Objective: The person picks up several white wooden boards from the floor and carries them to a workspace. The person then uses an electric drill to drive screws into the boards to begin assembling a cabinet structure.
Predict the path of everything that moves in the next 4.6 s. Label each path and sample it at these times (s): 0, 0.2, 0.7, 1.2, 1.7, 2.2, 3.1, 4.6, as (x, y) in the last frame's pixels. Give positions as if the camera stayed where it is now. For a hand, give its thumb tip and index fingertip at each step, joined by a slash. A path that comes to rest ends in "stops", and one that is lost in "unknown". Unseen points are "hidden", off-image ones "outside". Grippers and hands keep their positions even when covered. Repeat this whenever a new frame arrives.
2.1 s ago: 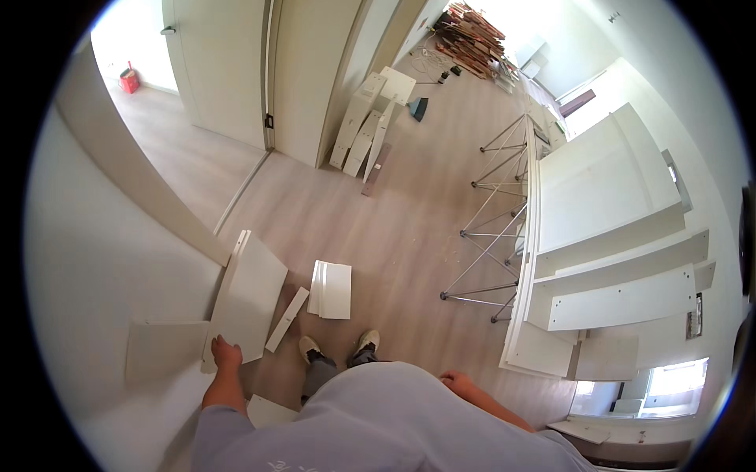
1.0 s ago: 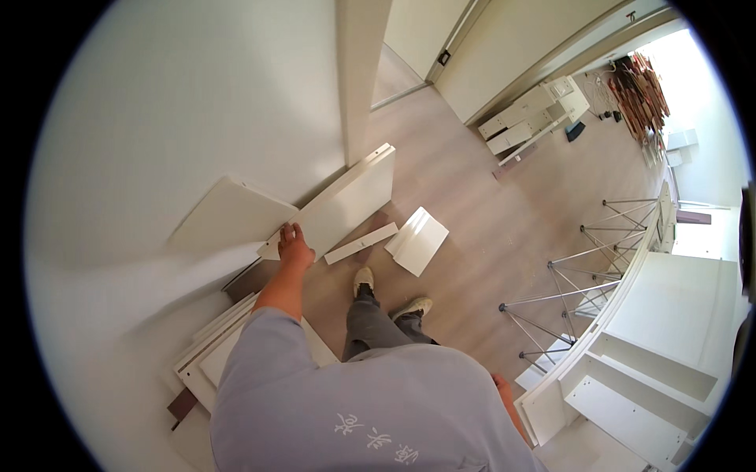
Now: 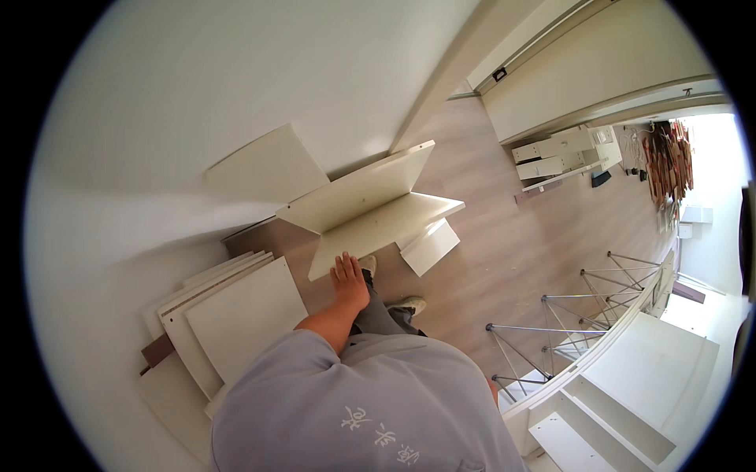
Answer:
white rectangular panel: (380, 228) (378, 212) (369, 191) (380, 213) (369, 203) (364, 192) (345, 211) (345, 211)
white rectangular panel: (358, 191) (358, 191) (357, 175) (368, 205) (358, 196) (345, 182) (341, 182) hidden
large white panel with corner holes: (187, 340) (187, 340) (187, 340) (187, 340) (187, 340) (187, 340) (187, 340) (224, 364)
left hand: (359, 281)/(352, 255) (345, 257)/(338, 229) (330, 231)/(325, 197) (352, 269)/(344, 235) (344, 257)/(336, 223) (339, 241)/(327, 205) (280, 359)/(266, 353) (232, 392)/(225, 396)

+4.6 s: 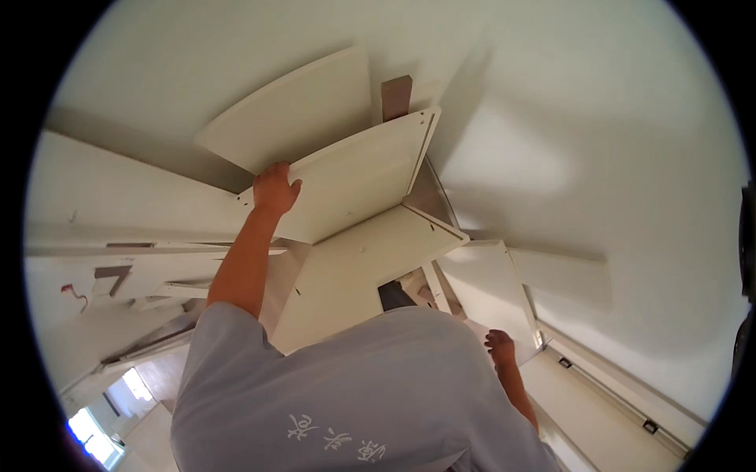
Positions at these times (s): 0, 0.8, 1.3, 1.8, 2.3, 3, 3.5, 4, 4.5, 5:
large white panel with corner holes: (348, 183) (371, 237) stops
small white board: hidden (341, 192) (341, 192) (342, 181) (347, 213) (332, 213) (332, 213) (352, 217) (356, 219) (339, 200)
small white board: hidden (333, 177) (333, 177) (337, 167) (335, 194) (328, 200) (303, 173) (286, 159) stops
left hand: (297, 183)/(286, 168) (354, 285)/(343, 263) (360, 245)/(353, 239) (322, 212)/(315, 186) (340, 253)/(336, 233) (336, 250)/(324, 251) (315, 205)/(305, 207) (339, 249)/(331, 245) (346, 251)/(336, 246) (385, 125)/(374, 105)
right hand: (491, 335)/(488, 332) (486, 334)/(485, 329) (481, 344)/(479, 342) (485, 338)/(485, 335) (480, 338)/(482, 334) (487, 338)/(487, 334) (486, 338)/(486, 335) (481, 342)/(482, 339) stops

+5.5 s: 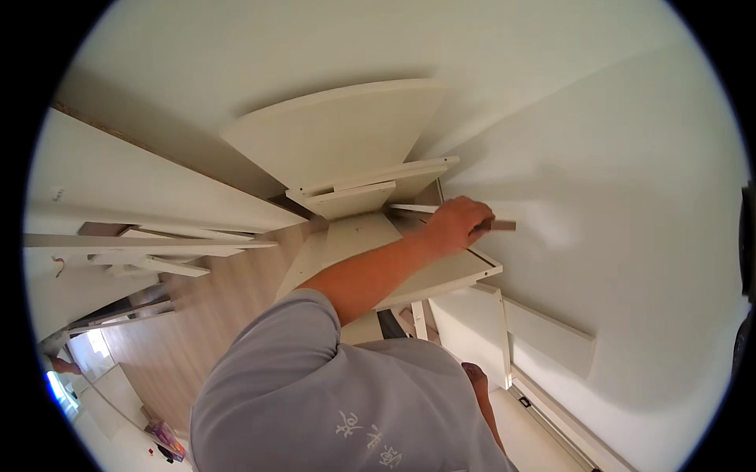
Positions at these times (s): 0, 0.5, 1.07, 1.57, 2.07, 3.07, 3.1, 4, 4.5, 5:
narrow brown strip: (478, 223) (457, 265) (469, 260) (469, 260) (458, 270) (487, 267) stops
long narrow white board: (419, 209) (447, 232) (457, 226) (451, 226) (457, 238) (478, 262) (482, 261) (468, 241) stops
tall wide white panel: (340, 132) (340, 132) (340, 132) (353, 130) (366, 211) (370, 242) (373, 246) (378, 260) stops
white panel with round hole: hidden hidden hidden hidden (342, 141) (342, 141) (342, 141) (342, 141) (354, 160) (374, 212)
left hand: (481, 236)/(491, 219) (465, 290)/(481, 268) (353, 150)/(358, 119) (329, 139)/(328, 100) (340, 246)/(348, 218) (355, 298)/(361, 269) (358, 309)/(365, 281) (355, 207)/(352, 163) (331, 194)/(339, 163) (350, 218)/(351, 202)
right hand: (461, 369)/(463, 366) (460, 370)/(459, 369) (463, 355)/(462, 352) (496, 282)/(502, 263) (466, 294)/(474, 267) (503, 261)/(508, 256) (502, 260)/(506, 257) (496, 240)/(498, 242) stops

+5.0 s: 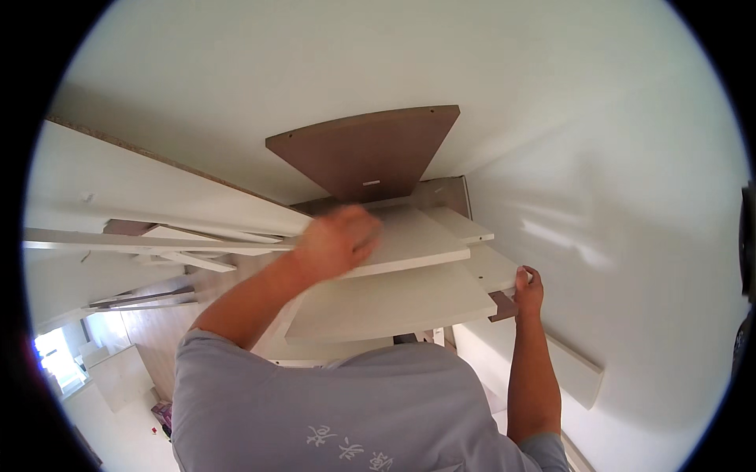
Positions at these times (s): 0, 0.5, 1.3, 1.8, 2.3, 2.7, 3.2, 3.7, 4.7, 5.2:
long narrow white board: (490, 268) (488, 267) (502, 265) (501, 263) (481, 256) (633, 365) outside outside outside outside
tall wide white panel: (390, 303) (390, 303) (379, 302) (424, 295) (412, 201) (403, 203) (405, 243) (412, 266) (407, 253) (421, 281)
white panel with round hole: (396, 240) (384, 254) (407, 286) (413, 274) (403, 193) hidden hidden hidden hidden hidden
wide brown panel: (366, 151) (371, 153) (383, 239) (389, 239) (403, 183) (405, 166) (420, 186) (427, 204) hidden hidden
left hand: (372, 243)/(374, 228) (335, 166)/(331, 137) (365, 300)/(363, 272) (364, 325)/(373, 273) (349, 228)/(357, 193) (351, 205)/(355, 178) (359, 229)/(355, 204) (363, 249)/(362, 222) (354, 217)/(343, 193) (353, 240)/(356, 210)
right hand: (520, 269)/(522, 269) (519, 269)/(523, 270) (523, 266)/(525, 264) (517, 280)/(521, 263) (518, 270)/(511, 266) (679, 383)/(697, 362) unknown

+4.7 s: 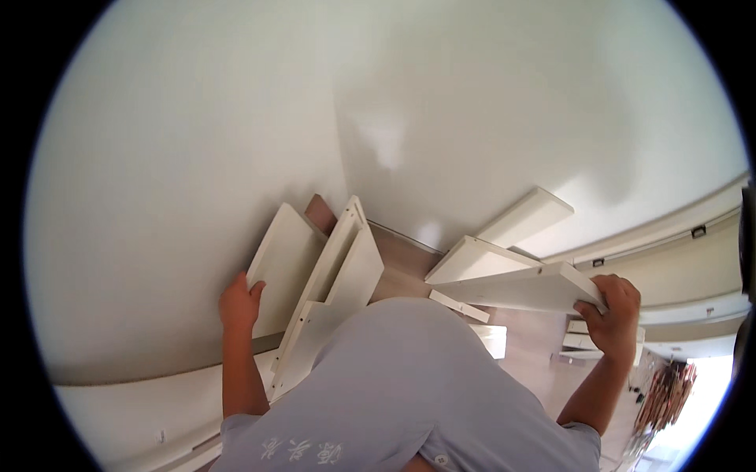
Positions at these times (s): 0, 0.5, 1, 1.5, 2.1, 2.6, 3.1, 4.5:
long narrow white board: (526, 289) (512, 319) (482, 382) (440, 462) outside outside outside outside
left hand: (261, 284)/(246, 280) (263, 290)/(251, 276) (378, 311)/(382, 290) (445, 391)/(458, 375) (468, 458)/(476, 453) outside outside outside
right hand: (580, 308)/(594, 289) (549, 342)/(563, 331) (486, 412)/(500, 406) outside outside outside outside outside

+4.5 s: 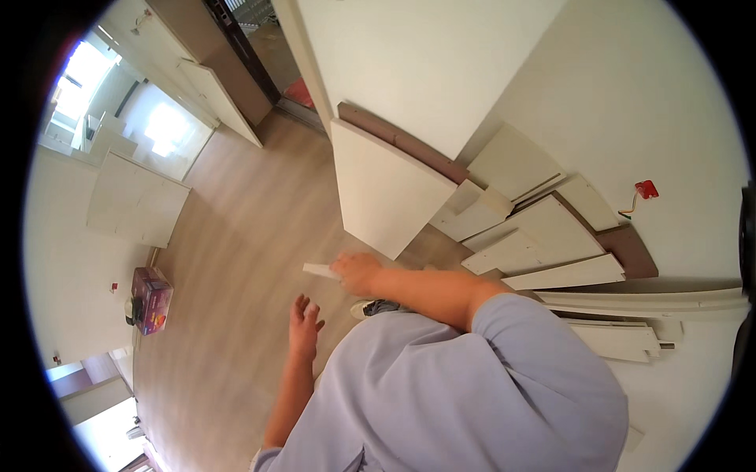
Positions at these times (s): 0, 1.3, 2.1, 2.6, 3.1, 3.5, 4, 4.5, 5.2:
long narrow white board: (324, 271) (344, 271) (344, 273) (344, 273) (344, 273) (347, 271) (345, 273) (348, 271) (350, 269)
bunch of short white boards: (470, 216) (458, 225) (453, 229) (459, 215) (462, 209) (459, 223) (461, 209) (459, 223) (459, 222)
left hand: (315, 306)/(306, 298) (303, 269)/(297, 262) (302, 269)/(295, 263) (305, 270)/(297, 262) (305, 271)/(297, 263) (307, 269)/(298, 261) (306, 272)/(298, 265) (308, 269)/(299, 260) (311, 265)/(301, 257)
right hand: (344, 282)/(338, 274) (473, 253)/(475, 234) (466, 262)/(468, 244) (479, 243)/(481, 224) (487, 234)/(486, 214) (476, 251)/(475, 233) (486, 223)/(490, 203) (476, 241)/(479, 223) (480, 238)/(481, 219)

